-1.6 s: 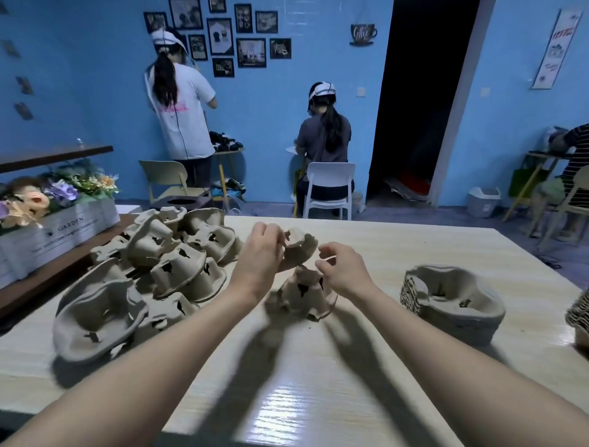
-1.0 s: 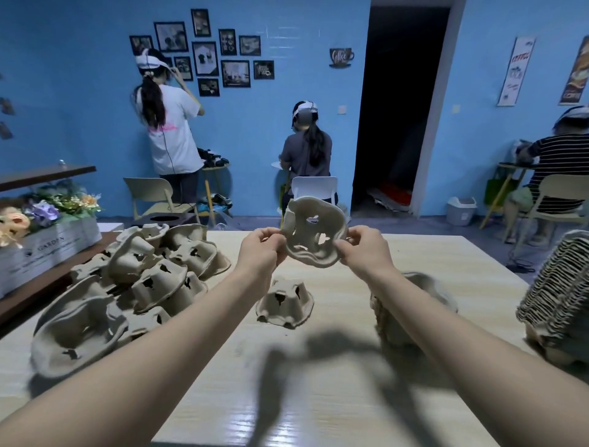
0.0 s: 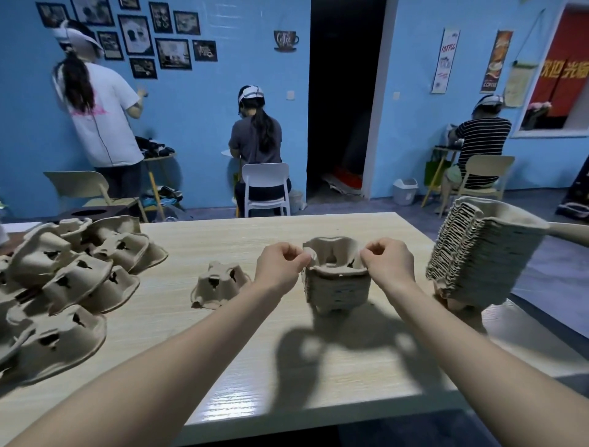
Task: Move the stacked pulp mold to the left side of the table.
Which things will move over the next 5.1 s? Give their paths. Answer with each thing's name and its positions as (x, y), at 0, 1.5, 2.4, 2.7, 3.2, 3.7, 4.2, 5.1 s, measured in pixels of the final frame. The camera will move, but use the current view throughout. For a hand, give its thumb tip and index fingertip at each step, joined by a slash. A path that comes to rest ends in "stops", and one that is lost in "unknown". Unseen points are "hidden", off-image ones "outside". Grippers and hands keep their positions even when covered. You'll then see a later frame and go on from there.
brown pulp cup holder: (220, 286) (216, 285) (227, 278) (230, 262) (290, 233) (334, 250) (335, 260) (345, 255)
left hand: (310, 251)/(308, 259) (183, 305)/(181, 293) (220, 295)/(219, 292) (202, 259)/(200, 261) (255, 237)/(251, 224) (310, 242)/(303, 232) (311, 260)/(310, 251) (152, 335)/(152, 319)
right hand: (368, 251)/(361, 254) (223, 287)/(236, 275) (229, 268)/(232, 275) (260, 245)/(265, 242) (317, 224)/(324, 220) (364, 242)/(365, 249) (357, 260)/(366, 273) (194, 316)/(200, 302)

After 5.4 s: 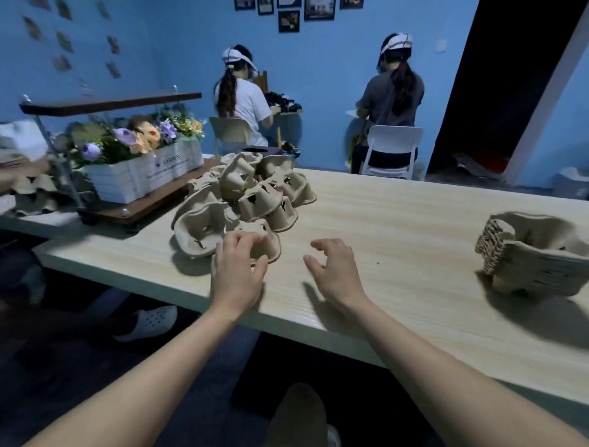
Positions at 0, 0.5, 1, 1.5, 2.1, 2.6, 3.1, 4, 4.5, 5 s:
brown pulp cup holder: (259, 240) (252, 242) (265, 249) (347, 247) (419, 205) (514, 195) (524, 220) (546, 232) stops
brown pulp cup holder: (202, 229) (205, 226) (224, 226) (259, 233) (259, 235) (259, 235) (259, 235) (259, 235) (259, 235) (268, 231)
left hand: (263, 256)/(260, 238) (228, 247)/(229, 229) (236, 246)/(244, 234) (306, 246)/(312, 228) (385, 198)/(392, 201) (501, 189)/(493, 183) (524, 210)/(509, 208) (433, 229)/(425, 213) (309, 251)/(308, 228) (290, 248)/(288, 244)
right hand: (306, 253)/(310, 241) (256, 242)/(264, 229) (269, 246)/(279, 238) (357, 243)/(364, 240) (481, 197)/(461, 221) (579, 197)/(587, 192) outside (518, 210)/(512, 205) (347, 258)/(349, 247) (334, 262)/(337, 255)

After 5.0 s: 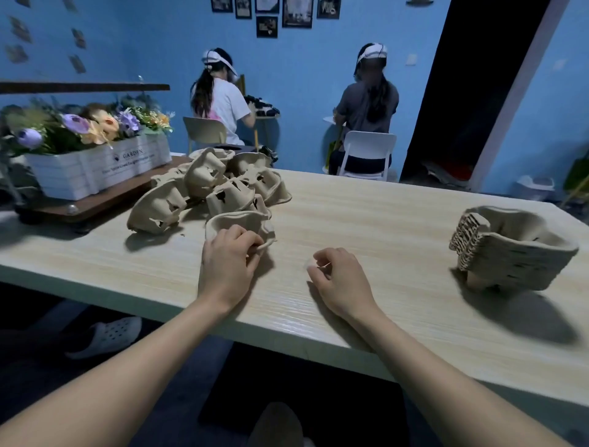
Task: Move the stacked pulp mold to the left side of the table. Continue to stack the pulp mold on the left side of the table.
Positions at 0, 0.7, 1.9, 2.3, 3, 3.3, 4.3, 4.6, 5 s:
brown pulp cup holder: (239, 229) (308, 235) (511, 194) (518, 207) (500, 226) (505, 226) stops
left hand: (262, 247)/(260, 243) (338, 272)/(333, 266) (486, 176)/(494, 191) (500, 191)/(498, 198) (481, 208)/(471, 204) (474, 208)/(464, 197) (250, 232)/(248, 213) (243, 218)/(239, 202) (245, 215)/(244, 215)
right hand: (310, 262)/(313, 255) (340, 243)/(339, 248) (567, 199)/(586, 196) outside/(583, 209) (573, 233)/(564, 246) (555, 215)/(555, 196) (296, 237)/(298, 227) (292, 235)/(296, 225) (295, 232)/(297, 225)

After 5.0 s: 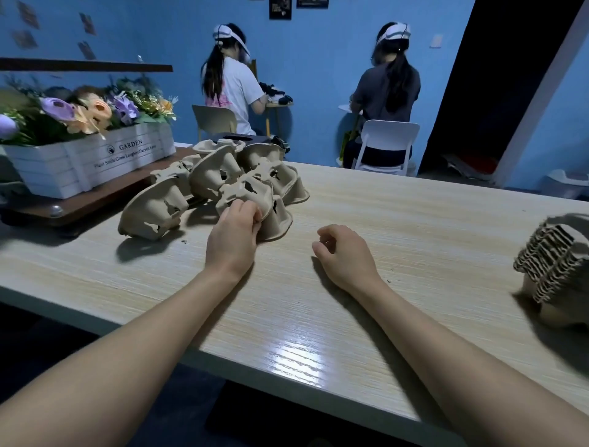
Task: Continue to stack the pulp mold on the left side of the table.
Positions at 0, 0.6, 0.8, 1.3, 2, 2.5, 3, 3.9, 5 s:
brown pulp cup holder: (245, 195) (320, 221) (341, 205) (418, 196) (563, 186) outside (588, 236) outside outside
brown pulp cup holder: (274, 219) (342, 264) (355, 262) (355, 259) (355, 259) (355, 259) (355, 259) (355, 259) (335, 254)
left hand: (256, 219)/(255, 219) (324, 255)/(332, 254) (341, 241)/(348, 240) (400, 181)/(385, 146) (557, 182)/(538, 193) outside outside/(585, 220) (456, 237)/(441, 221) (311, 260)/(304, 232)
right hand: (316, 241)/(318, 230) (353, 253)/(348, 245) (371, 235)/(374, 227) (476, 180)/(477, 178) outside outside outside (583, 214)/(562, 194) (330, 262)/(359, 227)

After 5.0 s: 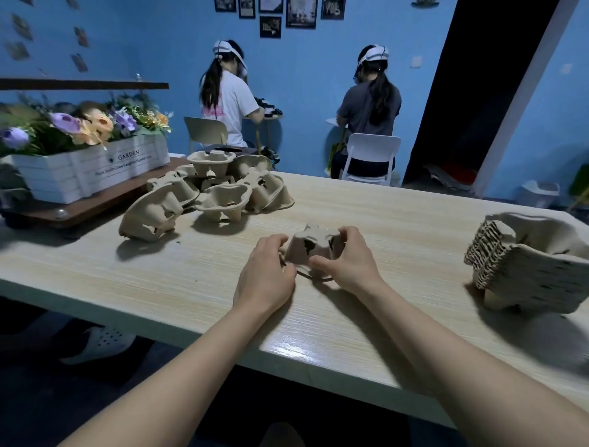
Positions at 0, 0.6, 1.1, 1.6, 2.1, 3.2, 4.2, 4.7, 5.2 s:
brown pulp cup holder: (313, 251) (325, 253) (324, 234) (363, 224) (481, 190) (546, 234) stops
brown pulp cup holder: (224, 201) (224, 201) (224, 201) (224, 201) (224, 201) (224, 201) (224, 201) (230, 196) (242, 208)
left hand: (292, 257)/(287, 233) (287, 251)/(290, 252) (290, 247)/(292, 255) (326, 217)/(326, 221) (439, 187)/(433, 181) (515, 213)/(493, 208) (274, 238)/(269, 220) (234, 220)/(228, 196) (251, 225)/(252, 220)
right hand: (309, 258)/(336, 229) (330, 249)/(341, 238) (360, 257)/(354, 236) (399, 226)/(394, 226) (519, 192)/(525, 190) outside (312, 235)/(319, 218) (284, 235)/(290, 220) (282, 224)/(290, 221)

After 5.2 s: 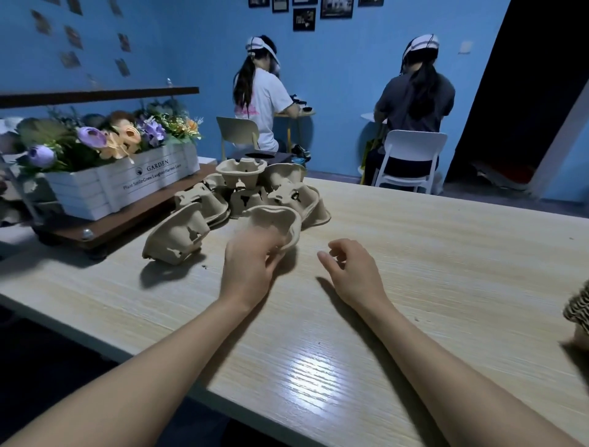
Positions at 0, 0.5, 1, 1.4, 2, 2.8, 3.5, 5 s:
short stack of pulp cup holders: (579, 313) (579, 313) (579, 313) (579, 313) (579, 313) outside (466, 274) (493, 269)
brown pulp cup holder: (273, 228) (299, 244) (347, 239) (434, 206) outside outside (489, 237) (501, 241)
left hand: (283, 249)/(284, 244) (316, 285)/(308, 276) (307, 244)/(301, 226) (379, 203)/(387, 218) outside outside (463, 217)/(459, 213) (270, 235)/(269, 222)
right hand: (319, 249)/(327, 244) (329, 251)/(328, 264) (377, 252)/(382, 261) (487, 217)/(489, 226) outside outside (552, 264)/(530, 253) (311, 220)/(311, 216)

